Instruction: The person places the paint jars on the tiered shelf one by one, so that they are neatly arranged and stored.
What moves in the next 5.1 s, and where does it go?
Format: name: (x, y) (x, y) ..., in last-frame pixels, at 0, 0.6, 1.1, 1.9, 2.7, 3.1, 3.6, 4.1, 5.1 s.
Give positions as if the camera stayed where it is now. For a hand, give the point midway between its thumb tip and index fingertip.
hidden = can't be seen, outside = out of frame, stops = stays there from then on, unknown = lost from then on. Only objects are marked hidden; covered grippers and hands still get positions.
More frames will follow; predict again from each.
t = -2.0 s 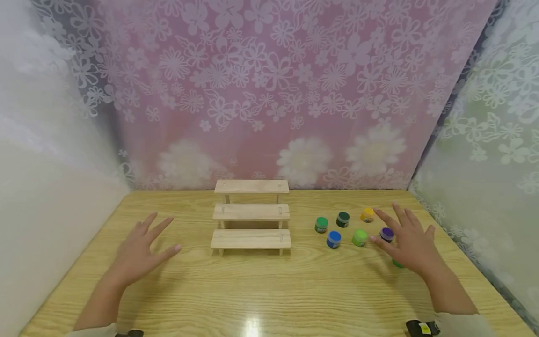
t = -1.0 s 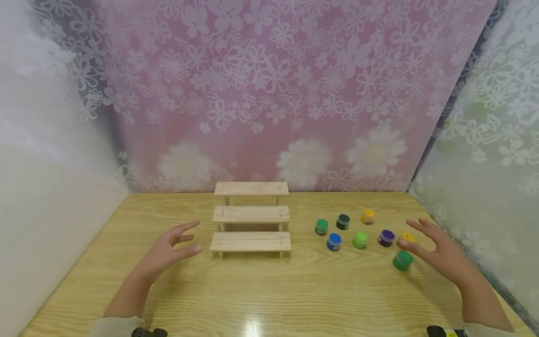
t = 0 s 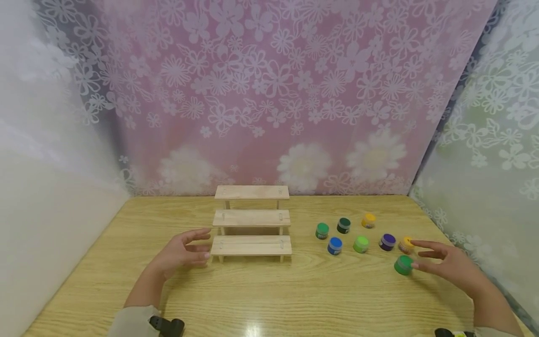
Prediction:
green paint jar: (404, 265) (404, 265) (403, 265) (388, 254) (364, 241) (354, 235) (336, 229) (318, 225) (289, 208)
right hand: (415, 251) (413, 256) (408, 261) (394, 249) (371, 236) (360, 230) (343, 225) (325, 221) (294, 206)

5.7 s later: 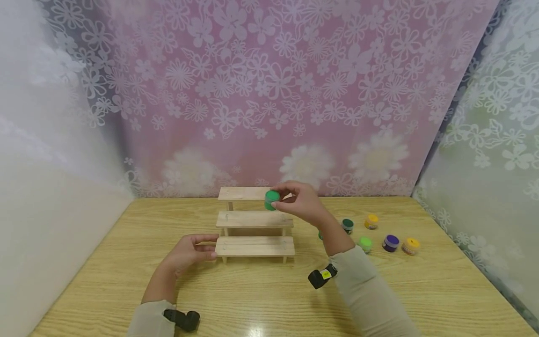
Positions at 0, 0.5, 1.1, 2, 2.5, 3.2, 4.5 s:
green paint jar: (272, 200) (257, 193) (239, 191) (232, 189) stops
right hand: (278, 197) (262, 191) (242, 188) (237, 185) (237, 185) (248, 188) (271, 200)

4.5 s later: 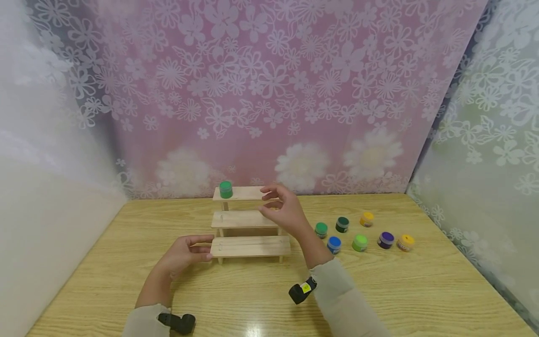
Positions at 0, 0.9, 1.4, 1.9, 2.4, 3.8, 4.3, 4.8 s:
blue paint jar: (334, 244) (334, 244) (334, 244) (334, 244) (334, 244) (331, 248) (326, 240) (319, 232)
right hand: (266, 199) (284, 209) (295, 218) (314, 228) (328, 229) (333, 245) (329, 236) (323, 229)

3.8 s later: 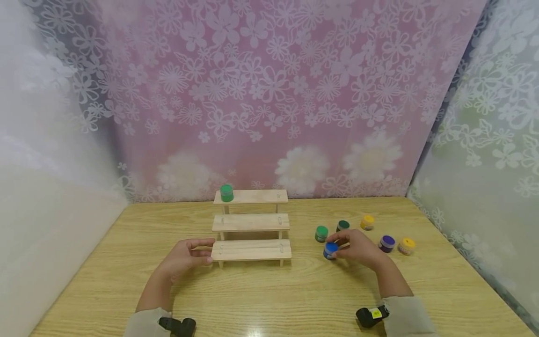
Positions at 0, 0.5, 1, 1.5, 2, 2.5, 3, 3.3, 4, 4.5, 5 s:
blue paint jar: (331, 251) (326, 243) (319, 234) (314, 232) (306, 227) (295, 219) (283, 210) (278, 204) (262, 193) (253, 192) (252, 192)
right hand: (334, 248) (329, 239) (323, 231) (319, 229) (310, 226) (299, 217) (289, 207) (282, 201) (264, 191) (255, 189) (255, 189)

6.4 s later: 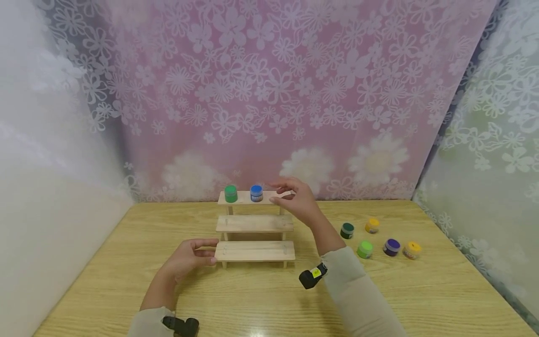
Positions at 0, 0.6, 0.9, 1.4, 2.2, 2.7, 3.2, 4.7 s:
right hand: (275, 192) (290, 203) (295, 207) (308, 212) (325, 218) (325, 226) (326, 231) (326, 224)

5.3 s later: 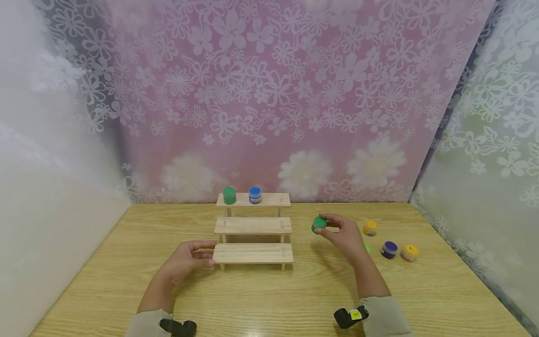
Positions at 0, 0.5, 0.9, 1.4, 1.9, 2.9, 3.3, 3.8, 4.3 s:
green paint jar: (319, 226) (317, 223) (315, 222) (310, 222) (307, 222) (297, 208) (292, 202) (284, 195) (280, 194)
right hand: (323, 222) (320, 220) (319, 218) (313, 219) (309, 219) (299, 204) (295, 198) (287, 192) (283, 189)

